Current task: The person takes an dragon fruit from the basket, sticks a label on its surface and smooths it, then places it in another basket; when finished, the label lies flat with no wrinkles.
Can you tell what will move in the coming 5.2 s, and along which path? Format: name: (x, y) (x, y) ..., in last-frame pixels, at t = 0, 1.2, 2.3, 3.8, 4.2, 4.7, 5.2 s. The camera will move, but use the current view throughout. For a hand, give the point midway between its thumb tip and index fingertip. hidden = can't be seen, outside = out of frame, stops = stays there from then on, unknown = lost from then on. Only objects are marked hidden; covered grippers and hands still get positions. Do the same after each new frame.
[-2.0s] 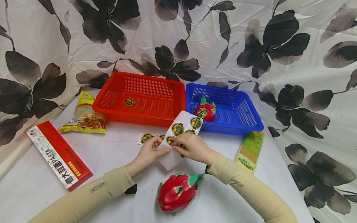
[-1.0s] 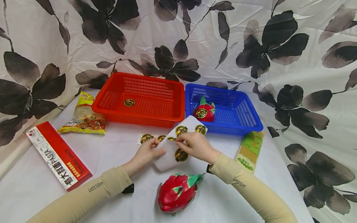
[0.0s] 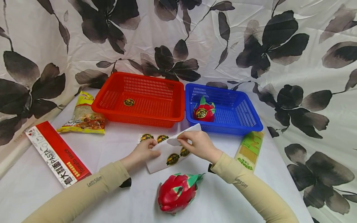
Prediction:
red dragon fruit with green tips: (177, 193) (177, 193) (177, 193) (177, 193) (177, 193) (177, 193) (173, 182)
round black and gold label: (173, 142) (175, 142) (175, 140) (180, 139) (181, 140) (181, 140) (188, 138)
left hand: (154, 151) (157, 139) (165, 145) (174, 168) (179, 178) (179, 180) (170, 166)
right hand: (173, 140) (175, 140) (175, 137) (184, 140) (185, 141) (186, 141) (189, 139)

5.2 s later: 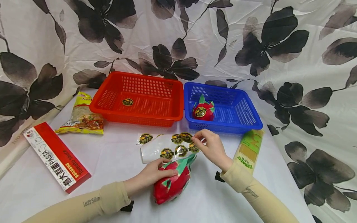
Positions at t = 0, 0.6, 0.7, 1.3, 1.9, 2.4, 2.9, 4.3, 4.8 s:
red dragon fruit with green tips: (172, 181) (169, 160) (167, 157) (169, 151) (171, 152) (172, 153) (172, 153) (174, 152) (176, 152)
round black and gold label: (186, 138) (183, 146) (183, 148) (176, 160) (175, 161) (175, 163) (175, 163) (176, 164) (180, 163)
left hand: (169, 166) (157, 147) (154, 145) (155, 143) (158, 144) (158, 144) stops
right hand: (188, 139) (186, 147) (186, 150) (180, 160) (179, 159) (179, 160) (180, 160) (178, 149) (180, 149)

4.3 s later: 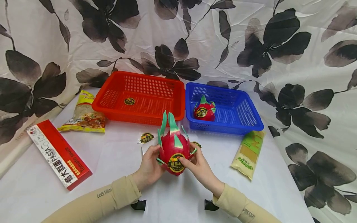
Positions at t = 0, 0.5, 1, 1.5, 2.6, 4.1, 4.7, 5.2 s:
left hand: (160, 143) (162, 143) (164, 139) (171, 147) (172, 151) (168, 146) stops

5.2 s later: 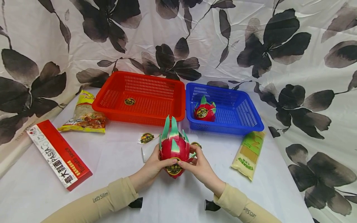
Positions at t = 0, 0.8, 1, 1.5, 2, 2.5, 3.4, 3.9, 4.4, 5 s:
red dragon fruit with green tips: (175, 154) (177, 155) (178, 156) (180, 155) (181, 156) (182, 156) (188, 152) (201, 144) (216, 135) (227, 128)
round black and gold label: (174, 167) (177, 168) (177, 169) (180, 169) (183, 170) (183, 172) (187, 166) (198, 157) (212, 147) (222, 140)
left hand: (168, 149) (171, 155) (170, 156) (172, 153) (172, 153) (172, 152) (169, 141) (177, 137) (186, 136) (192, 128)
right hand: (178, 153) (181, 156) (181, 155) (183, 151) (182, 151) (182, 151) (189, 148) (200, 140) (215, 132) (225, 125)

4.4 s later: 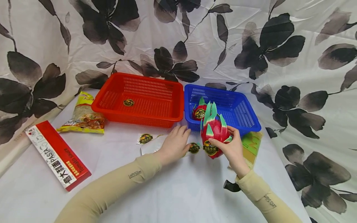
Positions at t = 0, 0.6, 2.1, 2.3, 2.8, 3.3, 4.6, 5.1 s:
red dragon fruit with green tips: (214, 135) (225, 129) (237, 105) (238, 103) (238, 105) (235, 108) (229, 112) (228, 113)
round black and gold label: (210, 147) (220, 140) (230, 112) (232, 109) (231, 111) (228, 114) (223, 119) (223, 120)
left hand: (184, 136) (190, 128) (191, 124) stops
right hand: (213, 132) (223, 125) (235, 100) (236, 99) (235, 101) (232, 103) (225, 110) (225, 111)

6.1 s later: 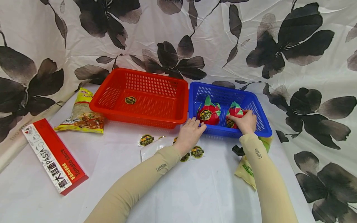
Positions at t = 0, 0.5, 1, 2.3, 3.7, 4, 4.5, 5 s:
right hand: (231, 113) (231, 114) (231, 114) (232, 115) (235, 114) (234, 111) (227, 113) (220, 115)

